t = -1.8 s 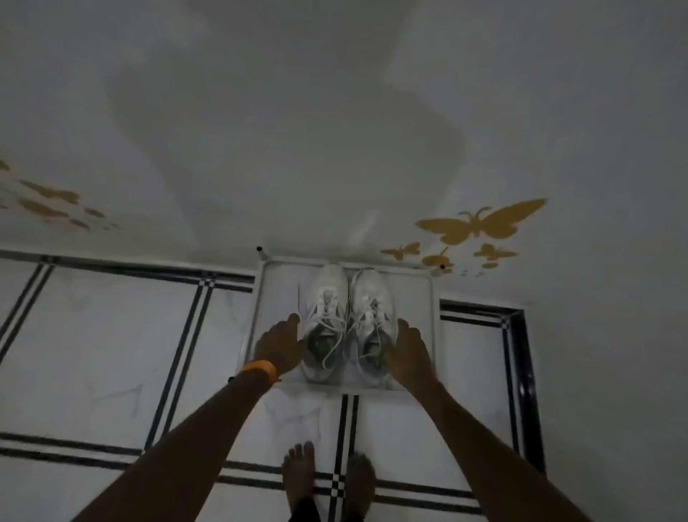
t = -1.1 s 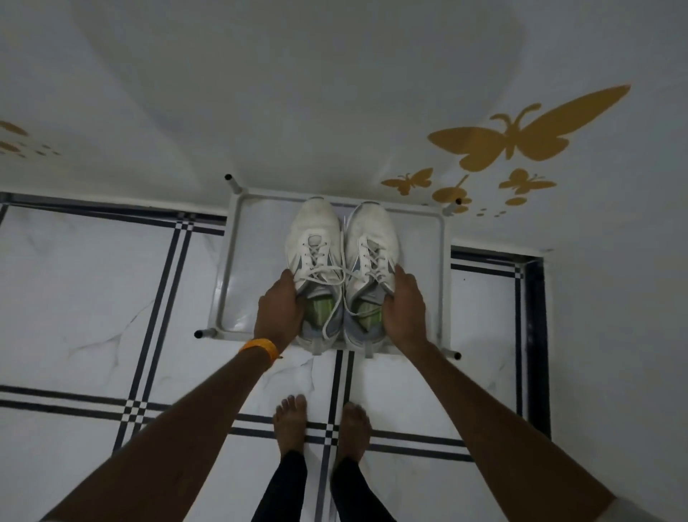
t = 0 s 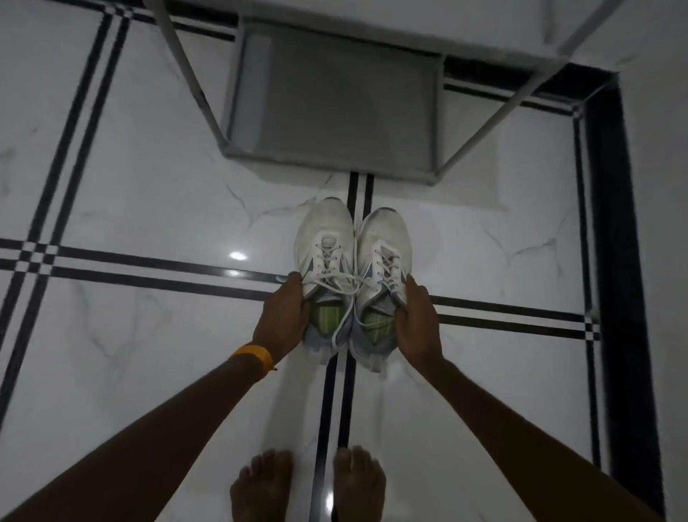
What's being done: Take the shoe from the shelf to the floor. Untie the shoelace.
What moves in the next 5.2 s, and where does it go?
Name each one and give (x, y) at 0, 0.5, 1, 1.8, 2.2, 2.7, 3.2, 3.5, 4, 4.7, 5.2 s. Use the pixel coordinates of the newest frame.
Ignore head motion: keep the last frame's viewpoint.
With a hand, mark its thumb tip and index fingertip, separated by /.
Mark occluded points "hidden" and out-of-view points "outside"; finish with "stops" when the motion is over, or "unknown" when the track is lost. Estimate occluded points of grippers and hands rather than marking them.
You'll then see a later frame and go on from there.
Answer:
white lace-up sneaker: (327, 280) (319, 284) (319, 292) (320, 286) (322, 287) (322, 293) (323, 291) (322, 295) (321, 321) stops
white lace-up sneaker: (381, 288) (366, 288) (370, 315) stops
left hand: (311, 297)/(308, 287) (314, 280)/(299, 283) (199, 232)/(207, 241) (306, 274)/(309, 271) (308, 286)/(314, 274) (315, 280)/(312, 286) (313, 280)/(315, 279) (315, 282)/(308, 287) (353, 275)/(336, 265) (343, 208)/(340, 225) (326, 207)/(330, 215)
right hand: (401, 304)/(410, 281) (374, 284)/(391, 258) (343, 284)/(340, 292) (347, 274)/(335, 278) (349, 276)/(334, 273) (341, 283)/(340, 288) (343, 285)/(334, 283) (343, 289)/(343, 289) (341, 224)/(352, 246) (337, 241)/(337, 231) (341, 222)/(347, 228)

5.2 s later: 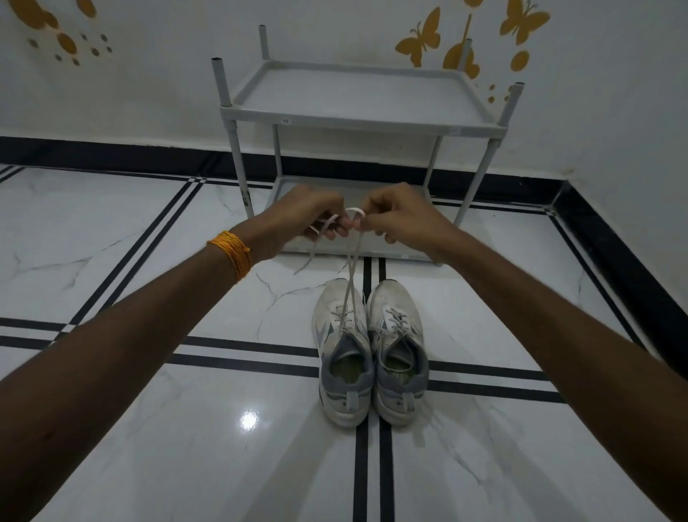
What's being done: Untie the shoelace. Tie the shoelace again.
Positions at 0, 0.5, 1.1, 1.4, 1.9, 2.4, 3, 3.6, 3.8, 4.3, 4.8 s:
left hand: (342, 209)/(346, 226) (350, 220)/(348, 203) (348, 224)/(350, 230) (350, 225)/(355, 231) (257, 287)/(250, 282) (328, 330)/(329, 325) (324, 331)/(326, 331) (320, 343)/(321, 344) (325, 343)/(324, 344) (326, 310)/(326, 330) (341, 313)/(347, 311)
right hand: (356, 222)/(361, 228) (373, 157)/(372, 159) (351, 224)/(357, 226) (352, 245)/(358, 245) (446, 279)/(450, 277) (387, 318)/(385, 307) (363, 331)/(361, 330) (360, 333)/(369, 343) (349, 310)/(340, 318) (350, 322)/(343, 313) (343, 326)/(343, 317)

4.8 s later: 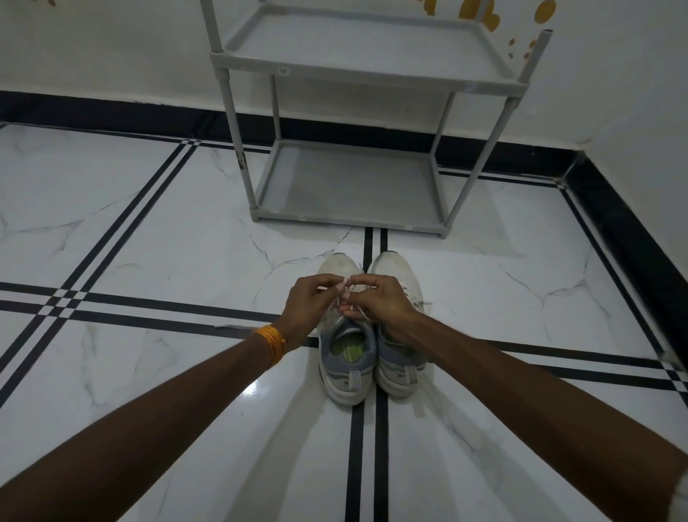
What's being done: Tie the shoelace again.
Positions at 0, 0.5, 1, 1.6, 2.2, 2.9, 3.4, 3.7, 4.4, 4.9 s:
left hand: (340, 283)/(347, 282) (351, 290)/(334, 277) (353, 291)/(335, 280) (345, 295)/(344, 291) (334, 294)/(339, 301) (330, 292)/(340, 292) (315, 304)/(315, 301) (313, 303)/(312, 300) (294, 306)/(289, 307) (343, 306)/(341, 293)
right hand: (343, 297)/(343, 287) (345, 309)/(342, 294) (343, 309)/(339, 290) (352, 309)/(351, 292) (349, 298)/(351, 295) (357, 286)/(361, 281) (385, 295)/(399, 303) (385, 297)/(393, 291) (401, 304)/(402, 301) (357, 301)/(366, 287)

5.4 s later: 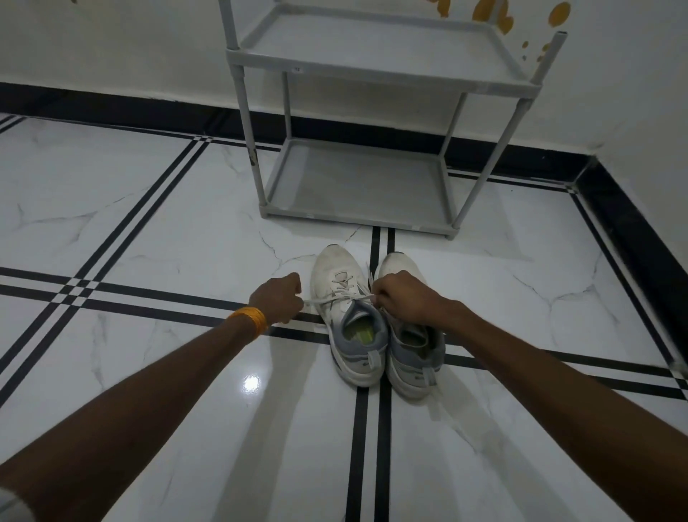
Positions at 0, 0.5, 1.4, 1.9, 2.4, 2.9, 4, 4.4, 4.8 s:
white lace-up sneaker: (348, 314) (349, 315) (334, 322) (312, 316) stops
white lace-up sneaker: (411, 327) (411, 327) (411, 327) (411, 327) (402, 321) (389, 321) stops
left hand: (295, 298)/(295, 293) (338, 307)/(343, 294) (341, 318)/(323, 305) (315, 287)/(301, 266) (380, 309)/(385, 305) (371, 292)/(370, 289) (373, 302)/(371, 305) (378, 314)/(374, 309) (376, 312)/(375, 308)
right hand: (375, 297)/(381, 307) (373, 295)/(376, 306) (356, 305)/(356, 310) (361, 298)/(357, 281) (416, 322)/(412, 308) (406, 263)/(411, 272) (407, 306)/(407, 306) (395, 315)/(398, 311) (397, 315)/(402, 311)

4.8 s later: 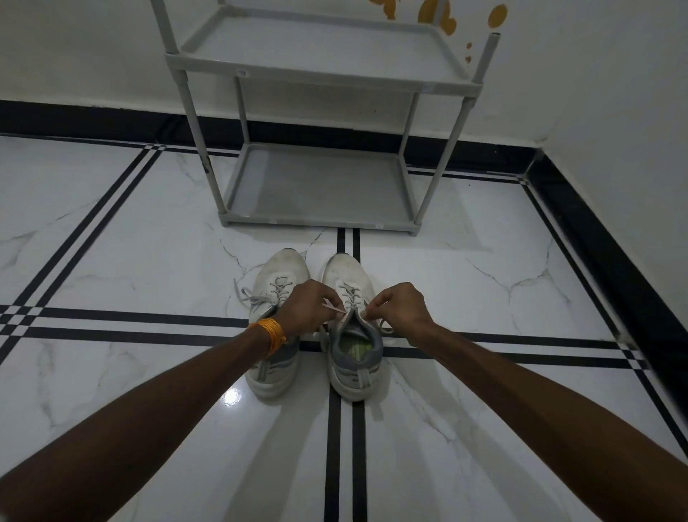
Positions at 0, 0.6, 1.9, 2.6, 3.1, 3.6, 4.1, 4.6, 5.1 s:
white lace-up sneaker: (351, 326) (353, 325) (353, 325) (353, 325) (354, 326) (353, 327) (351, 326) (350, 312) (356, 312)
left hand: (343, 314)/(342, 309) (343, 305)/(336, 303) (377, 216)/(353, 220) (356, 203)/(347, 220) (372, 241)/(369, 229) (369, 234)/(371, 241) (329, 230)/(333, 234) (288, 270)/(281, 258) (343, 297)/(339, 294)
right hand: (364, 315)/(369, 311) (366, 312)/(376, 314) (372, 222)/(361, 220) (364, 207)/(362, 235) (378, 239)/(380, 238) (372, 216)/(372, 235) (404, 209)/(406, 231) (365, 307)/(373, 305) (365, 292)/(377, 306)

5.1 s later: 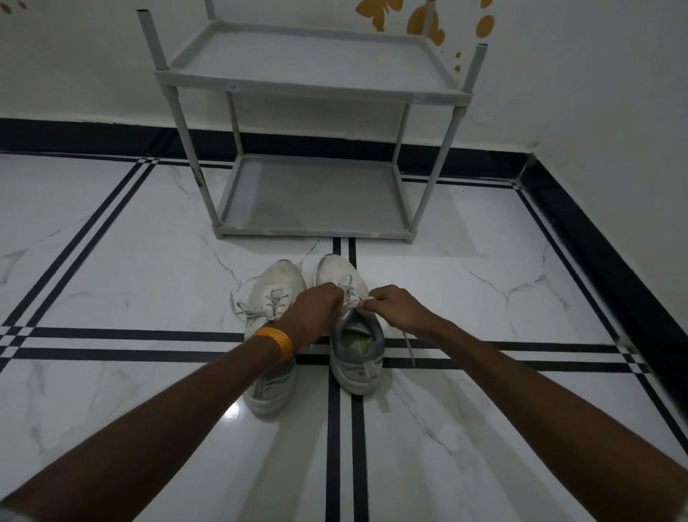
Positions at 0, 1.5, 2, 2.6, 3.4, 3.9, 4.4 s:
white lace-up sneaker: (353, 324) (348, 328) (347, 330) (349, 337) stops
left hand: (339, 309)/(336, 306) (311, 320)/(321, 312) (328, 322)/(321, 318) (341, 294)/(345, 304) (349, 305)/(346, 300) (348, 292)/(346, 298) (327, 283)/(319, 314)
right hand: (362, 303)/(374, 316) (370, 315)/(376, 317) (352, 299)/(345, 306) (345, 308)/(348, 293) (350, 319)/(342, 299) stops

